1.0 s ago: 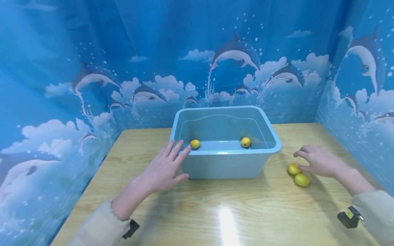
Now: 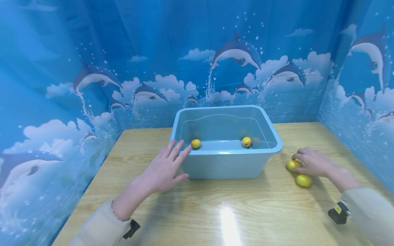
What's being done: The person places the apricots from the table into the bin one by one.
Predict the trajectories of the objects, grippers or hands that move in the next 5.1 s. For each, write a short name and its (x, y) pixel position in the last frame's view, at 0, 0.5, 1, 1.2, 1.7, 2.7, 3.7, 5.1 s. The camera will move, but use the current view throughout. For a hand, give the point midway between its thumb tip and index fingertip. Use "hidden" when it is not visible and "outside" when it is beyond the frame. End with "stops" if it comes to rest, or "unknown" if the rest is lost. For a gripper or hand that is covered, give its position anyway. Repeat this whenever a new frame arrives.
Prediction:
yellow apricot: (294, 165) (293, 163) (294, 161) (295, 159) (297, 155) (296, 140) (289, 116) (255, 101)
right hand: (293, 166) (291, 165) (292, 162) (293, 161) (294, 157) (295, 143) (289, 119) (255, 103)

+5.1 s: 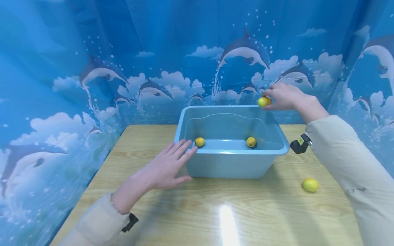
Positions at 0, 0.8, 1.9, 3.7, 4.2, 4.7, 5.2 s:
yellow apricot: (264, 102) (210, 146) stops
yellow apricot: (310, 185) (310, 185) (310, 185) (309, 172) (309, 155) (307, 140) (304, 127)
right hand: (263, 104) (279, 112) (318, 153) (307, 174) (308, 156) (304, 141) (302, 131)

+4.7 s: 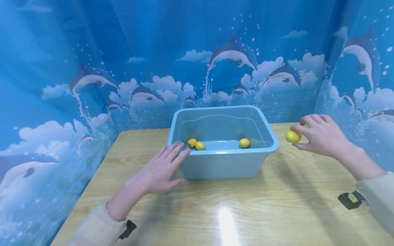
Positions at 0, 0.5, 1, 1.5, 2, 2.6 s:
yellow apricot: (294, 136) (289, 125) (286, 115) (277, 107) (268, 102) (256, 101)
right hand: (291, 138) (288, 128) (286, 118) (277, 111) (268, 104) (256, 103)

